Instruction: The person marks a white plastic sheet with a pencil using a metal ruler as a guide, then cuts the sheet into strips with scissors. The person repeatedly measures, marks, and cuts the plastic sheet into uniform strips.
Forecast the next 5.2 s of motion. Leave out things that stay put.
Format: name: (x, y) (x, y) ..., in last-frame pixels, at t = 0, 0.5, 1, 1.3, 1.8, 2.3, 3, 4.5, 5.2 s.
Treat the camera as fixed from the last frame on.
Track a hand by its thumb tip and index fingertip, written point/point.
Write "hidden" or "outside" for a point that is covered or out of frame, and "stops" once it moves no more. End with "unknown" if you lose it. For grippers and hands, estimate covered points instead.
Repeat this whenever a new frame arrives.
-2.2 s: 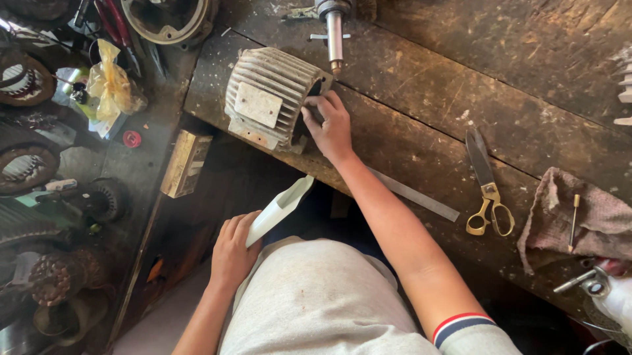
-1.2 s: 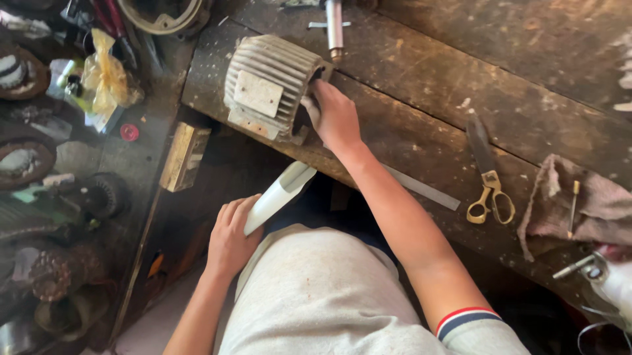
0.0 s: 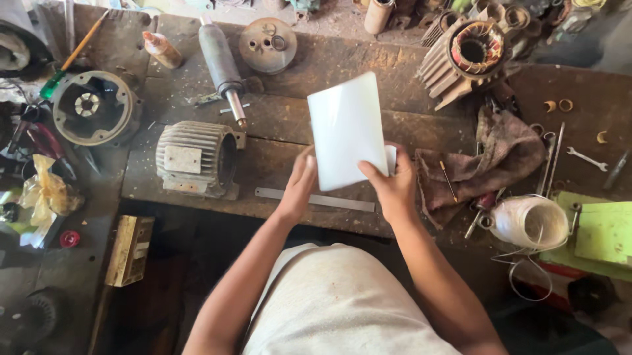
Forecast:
large white plastic sheet: (348, 131) (298, 149) (273, 161) (319, 150) (314, 157) (309, 156) (323, 159) (316, 150) (339, 149)
small white plastic template strip: (391, 159) (377, 168) (366, 175) (362, 178) (440, 170) (306, 230) hidden hidden hidden
brass-handled scissors: (378, 175) (378, 175) (378, 175) (378, 175) (378, 175) (378, 175) (378, 175) (360, 214) (410, 177)
left hand: (306, 161)/(310, 150) (251, 183)/(235, 150) (287, 186)/(286, 165) (319, 179)/(324, 157) (319, 178)/(323, 159) (323, 176)/(330, 165) (333, 172)/(336, 161) (322, 163)/(330, 152) (328, 155)/(330, 135)
right hand: (357, 164)/(369, 152) (310, 206)/(312, 182) (365, 179)/(369, 168) (362, 176)/(361, 172) (439, 173)/(437, 164) (320, 217)/(321, 209) (354, 172)/(354, 168) (363, 226)/(372, 234) (399, 190)/(408, 174)

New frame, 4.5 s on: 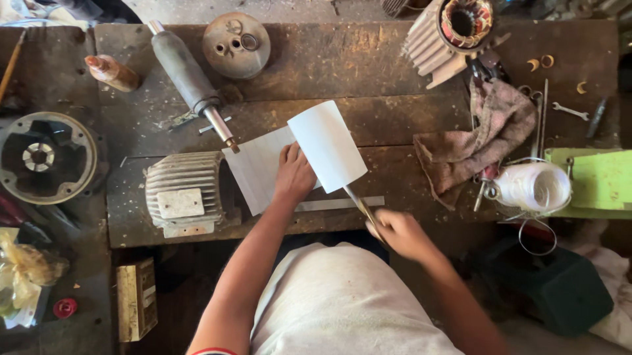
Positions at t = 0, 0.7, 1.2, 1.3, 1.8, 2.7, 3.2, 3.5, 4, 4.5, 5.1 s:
large white plastic sheet: (304, 154) (328, 149) (323, 148) (323, 148) (323, 148) (323, 148) (323, 148) (323, 148) (322, 137) stops
small white plastic template strip: hidden hidden (317, 147) (316, 146) (313, 145) (312, 144) (313, 145) (312, 145) (318, 139) (328, 184) (329, 184)
brass-handled scissors: (363, 209) (403, 161) (410, 172) stops
pencil: hidden hidden (359, 153) (358, 151) (332, 136) (316, 116) (305, 114) (303, 112) (351, 153) (360, 174) (340, 174)
left hand: (314, 166)/(318, 153) (318, 157)/(316, 136) (313, 148)/(311, 130) (312, 147)/(309, 129) (310, 147)/(307, 128) (309, 147)/(306, 128) (310, 147)/(306, 128) (310, 148)/(306, 128) (316, 149)/(316, 129) (325, 193)/(324, 172) (326, 193)/(325, 172)
right hand: (371, 223)/(381, 228) (400, 181)/(406, 163) (360, 163)/(355, 151) (353, 156)/(351, 148) (332, 146)/(330, 141) (326, 135)/(327, 129) (316, 137)/(313, 128) (315, 135)/(312, 125) (356, 164)/(351, 162) (359, 176)/(356, 170) (338, 182)/(339, 174)

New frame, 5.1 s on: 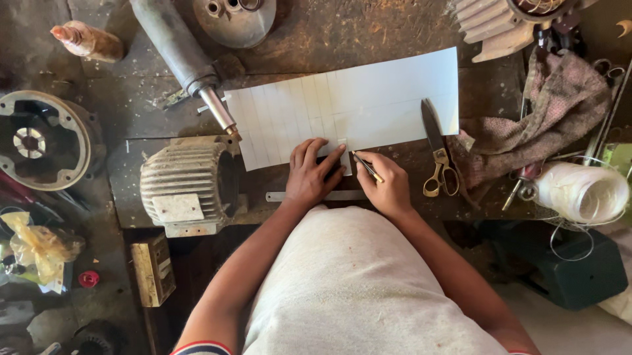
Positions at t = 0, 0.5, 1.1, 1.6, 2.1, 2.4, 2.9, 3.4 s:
metal ruler: (334, 195) (334, 195) (334, 195) (337, 160) (341, 123) (343, 125) stops
pencil: (367, 168) (358, 157) (367, 194) (405, 195) (375, 148) (380, 146) stops
left hand: (342, 168)/(342, 146) (340, 168)/(341, 145) (330, 150)/(321, 130) (299, 125)/(310, 105) (342, 133)/(337, 96) (347, 136)/(336, 94) (347, 145)/(332, 93) (347, 152)/(334, 93)
right hand: (359, 163)/(360, 153) (351, 156)/(351, 144) (363, 196)/(355, 183) (398, 204)/(395, 197) (361, 152)/(369, 134) (361, 156)/(371, 132) (360, 167)/(373, 132) (362, 167)/(373, 133)

